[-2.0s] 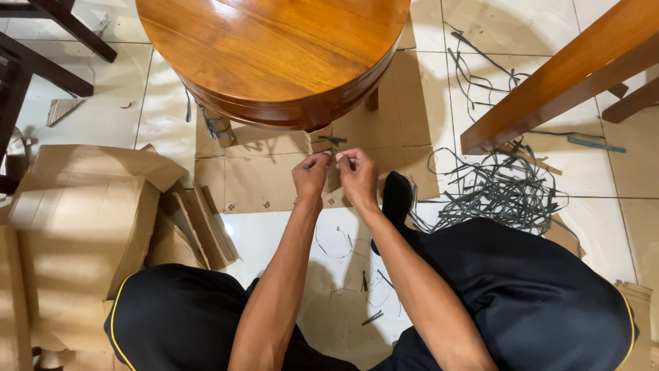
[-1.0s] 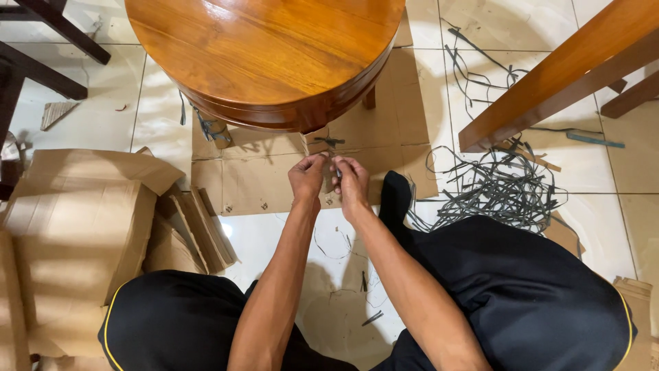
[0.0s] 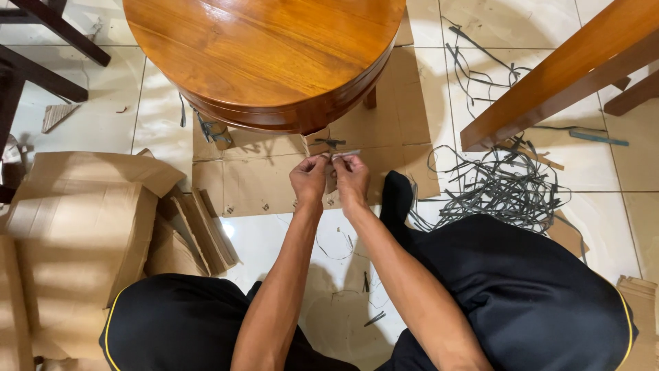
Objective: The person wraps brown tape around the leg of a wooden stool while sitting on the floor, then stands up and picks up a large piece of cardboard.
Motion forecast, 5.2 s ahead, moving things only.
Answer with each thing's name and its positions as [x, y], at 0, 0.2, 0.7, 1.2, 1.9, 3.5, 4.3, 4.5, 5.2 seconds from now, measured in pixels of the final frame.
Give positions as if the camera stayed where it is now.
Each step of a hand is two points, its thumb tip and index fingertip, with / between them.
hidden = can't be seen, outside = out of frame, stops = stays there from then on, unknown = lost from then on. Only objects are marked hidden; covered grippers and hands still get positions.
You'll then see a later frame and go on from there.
right hand: [335, 159]/[334, 157] [335, 156]/[335, 154] [335, 162]/[330, 155] [333, 153]/[330, 151] [330, 153]/[331, 150] [350, 233]/[346, 232] [339, 247]/[336, 245] [368, 230]/[366, 227] [455, 207]/[451, 205]

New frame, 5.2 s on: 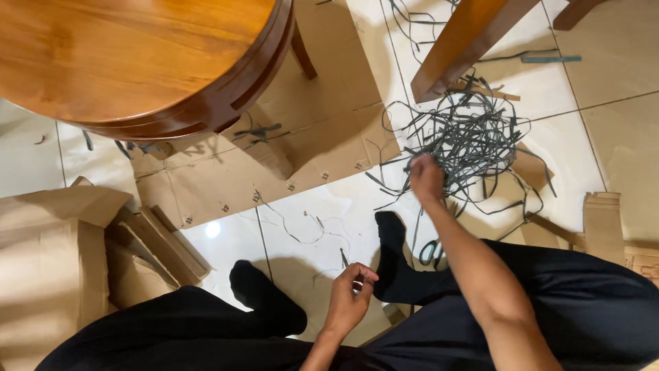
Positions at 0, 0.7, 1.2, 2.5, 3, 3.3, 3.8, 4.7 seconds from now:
dark plastic tie strip: [421, 155] [445, 85] [426, 76] [286, 161] [264, 168] [270, 178] [276, 188] [266, 181]
left hand: [369, 283]/[376, 283] [361, 281]/[367, 278] [353, 280]/[358, 281] [268, 165]/[249, 149] [257, 171]/[257, 173] [256, 187]/[260, 188] [267, 197]/[271, 197] [279, 203]/[282, 200]
right hand: [418, 166]/[413, 164] [453, 87]/[454, 86] [432, 87]/[431, 82] [255, 176]/[273, 145] [265, 181]/[274, 154] [274, 174]/[284, 161] [276, 192]/[279, 191] [275, 180]/[265, 177]

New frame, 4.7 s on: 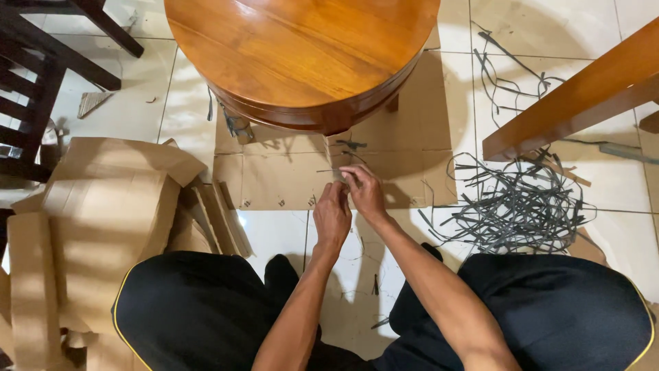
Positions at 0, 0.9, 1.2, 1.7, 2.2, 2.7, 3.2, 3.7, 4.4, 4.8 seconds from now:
dark plastic tie strip: [338, 173] [340, 178] [345, 180] [347, 180] [346, 175] [345, 171] [346, 174] [349, 184] [346, 175] [344, 174]
left hand: [343, 194]/[347, 193] [336, 175]/[337, 177] [335, 189]/[335, 190] [340, 186]/[339, 173] [343, 176]/[344, 183] [340, 174]/[342, 172] [342, 172]/[343, 174] [331, 171]/[333, 176] [343, 176]/[340, 171] [347, 179]/[344, 175]
right hand: [344, 174]/[338, 169] [346, 176]/[338, 178] [349, 175]/[348, 178] [352, 182]/[351, 179] [354, 181]/[350, 180] [355, 171]/[357, 169] [349, 181]/[347, 176] [372, 160]/[371, 161] [349, 167]/[350, 165] [344, 167]/[344, 163]

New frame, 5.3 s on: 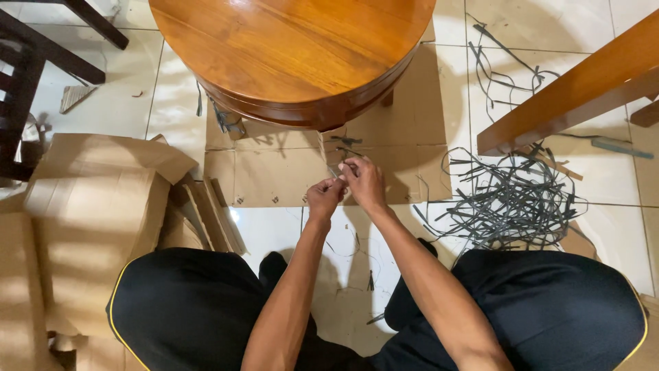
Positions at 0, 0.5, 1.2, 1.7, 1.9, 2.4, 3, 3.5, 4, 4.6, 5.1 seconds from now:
dark plastic tie strip: [339, 175] [340, 179] [341, 171] [337, 168] [337, 170] [337, 168] [338, 173] [342, 183] [342, 168] [343, 165] [349, 167]
left hand: [342, 179]/[342, 183] [334, 177]/[337, 184] [338, 173]/[337, 177] [339, 170]/[339, 170] [342, 173]/[340, 174] [336, 168]/[336, 177] [336, 173]/[336, 182] [332, 174]/[334, 183] [333, 178]/[335, 188] [341, 168]/[340, 172] [344, 168]/[342, 170]
right hand: [341, 167]/[344, 163] [348, 174]/[344, 174] [344, 172]/[342, 172] [341, 163]/[341, 161] [338, 164]/[338, 161] [342, 167]/[337, 167] [342, 165]/[342, 167] [356, 155]/[355, 155] [359, 148]/[358, 147] [358, 150]/[359, 146] [365, 154]/[370, 152]

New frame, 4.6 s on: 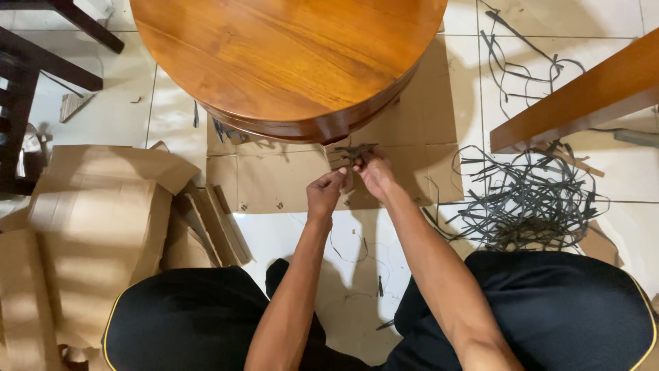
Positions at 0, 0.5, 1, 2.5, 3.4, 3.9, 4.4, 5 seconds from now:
right hand: [362, 151]/[363, 148] [370, 156]/[375, 154] [354, 165]/[355, 155] [354, 174]/[354, 174] [349, 176]/[349, 176] [352, 171]/[351, 168] [352, 167]/[355, 166] [351, 169]/[355, 163]

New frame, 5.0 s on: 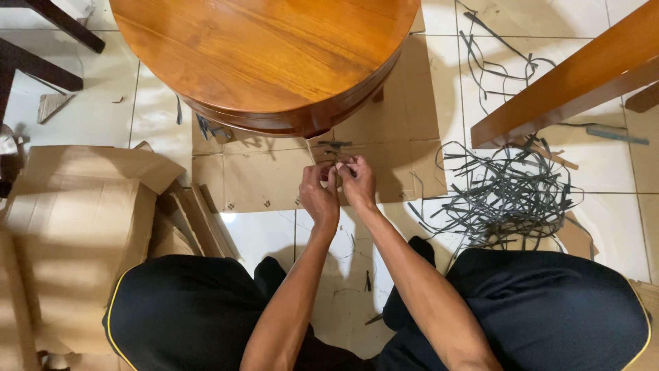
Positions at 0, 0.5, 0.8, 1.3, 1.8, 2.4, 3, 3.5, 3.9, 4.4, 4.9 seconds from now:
dark plastic tie strip: hidden hidden hidden hidden [418, 202] [447, 202] [449, 170] [365, 203] [353, 204] [498, 207] hidden
left hand: [334, 168]/[331, 168] [329, 171]/[329, 170] [324, 172]/[318, 169] [352, 257]/[348, 253] [339, 254]/[338, 249] [347, 252]/[348, 247] [378, 219]/[380, 216] [357, 194]/[358, 194] [327, 187]/[329, 187] [330, 193]/[330, 191] [328, 202]/[329, 199]
right hand: [339, 165]/[343, 160] [350, 158]/[352, 154] [358, 157]/[362, 154] [352, 226]/[351, 224] [405, 217]/[406, 211] [445, 205]/[448, 200] [443, 174]/[448, 168] [372, 211]/[371, 204] [377, 217]/[375, 218] [487, 206]/[503, 197] [430, 220]/[431, 219]

